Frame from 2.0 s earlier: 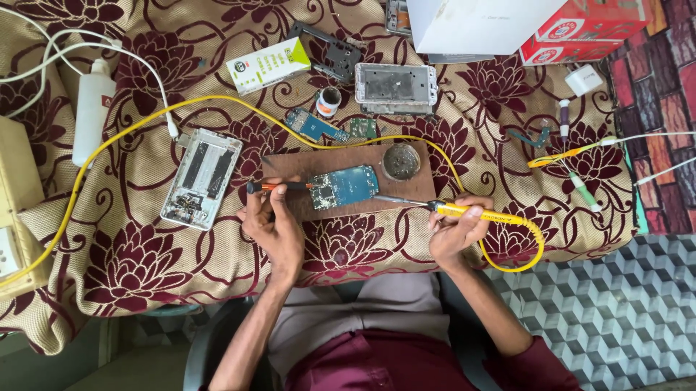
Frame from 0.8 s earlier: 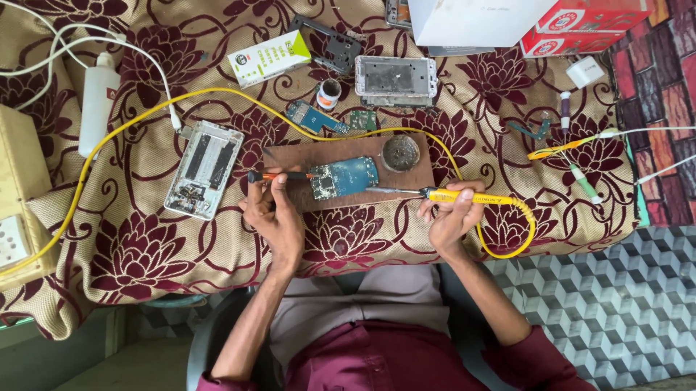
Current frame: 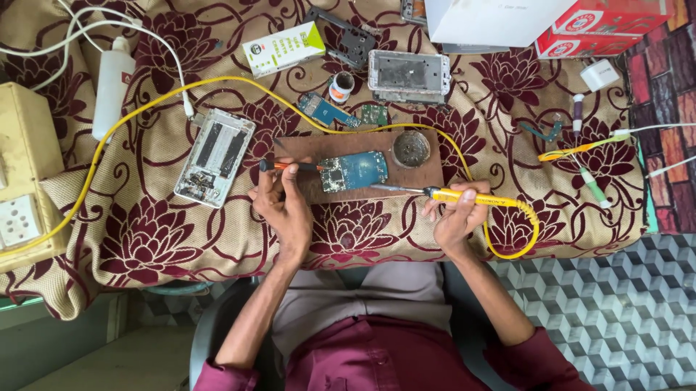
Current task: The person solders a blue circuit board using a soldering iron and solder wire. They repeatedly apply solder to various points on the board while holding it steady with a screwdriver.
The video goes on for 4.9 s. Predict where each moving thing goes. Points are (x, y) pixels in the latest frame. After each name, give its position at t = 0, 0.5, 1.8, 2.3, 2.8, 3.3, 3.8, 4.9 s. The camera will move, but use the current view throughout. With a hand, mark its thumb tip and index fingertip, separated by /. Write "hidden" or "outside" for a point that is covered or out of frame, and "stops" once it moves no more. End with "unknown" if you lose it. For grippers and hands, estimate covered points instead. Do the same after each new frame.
yellow soldering iron: (449, 195) (450, 195) (441, 186) (408, 181) (476, 169) (488, 175) (506, 168) (473, 172)
right hand: (470, 192)/(455, 189) (476, 193)/(458, 188) (436, 171)/(445, 191) (398, 167)/(410, 181) (510, 164)/(477, 180) (513, 178)/(489, 167) (530, 160)/(512, 168) (478, 173)/(479, 169)

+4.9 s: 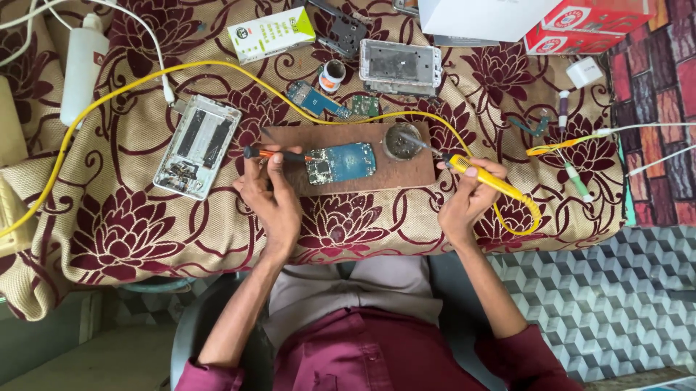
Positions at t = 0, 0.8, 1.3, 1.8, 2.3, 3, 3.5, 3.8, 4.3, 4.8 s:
yellow soldering iron: (465, 166) (462, 164) (480, 167) (441, 190) (442, 188) (438, 189) (436, 193) stops
right hand: (471, 167)/(472, 162) (464, 165)/(467, 163) (507, 166)/(498, 163) (461, 181)/(449, 184) (463, 184)/(452, 183) (460, 186)/(449, 184) (454, 192)/(447, 187) stops

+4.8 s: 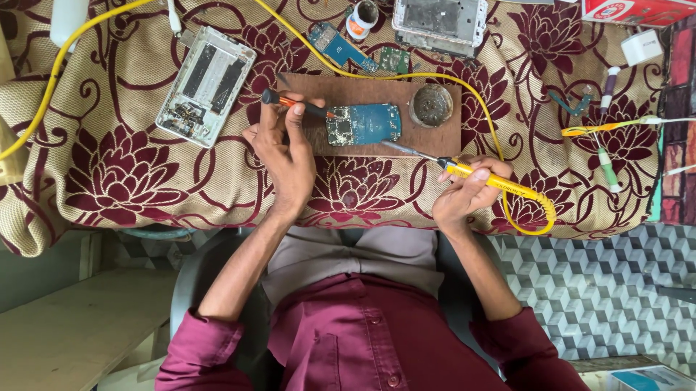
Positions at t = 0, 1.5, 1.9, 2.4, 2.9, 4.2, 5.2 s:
yellow soldering iron: (463, 171) (429, 140) (430, 119) (447, 116) (457, 136) (508, 144) (492, 150)
right hand: (485, 172)/(477, 164) (427, 117)/(433, 145) (415, 91)/(421, 121) (449, 89)/(444, 124) (431, 115)/(440, 140) (515, 146)/(517, 141) (488, 149)/(492, 138)

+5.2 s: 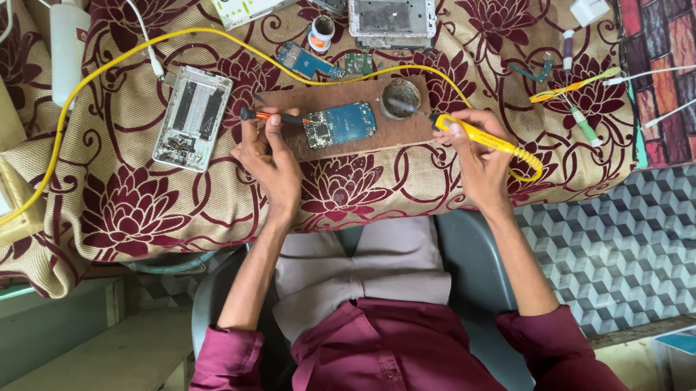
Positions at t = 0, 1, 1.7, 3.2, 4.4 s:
yellow soldering iron: (457, 126) (413, 133) (400, 130) (372, 75) (387, 70)
right hand: (453, 126)/(455, 116) (426, 128)/(411, 125) (413, 126)/(402, 126) (364, 62)/(375, 72) (383, 63)/(385, 76)

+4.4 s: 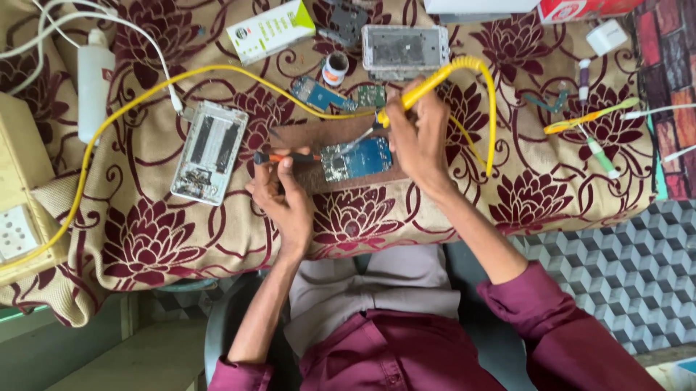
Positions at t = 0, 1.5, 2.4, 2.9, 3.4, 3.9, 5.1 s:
yellow soldering iron: (398, 106) (432, 193) (431, 190) (460, 182) (455, 179) (452, 181) (439, 163)
left hand: (283, 161)/(291, 159) (275, 156)/(279, 151) stops
right hand: (395, 99)/(397, 112) (438, 192)/(444, 187) (439, 190)/(444, 185) (473, 174)/(475, 173) (468, 174)/(468, 172) (466, 176)/(467, 175) (436, 155)/(447, 154)

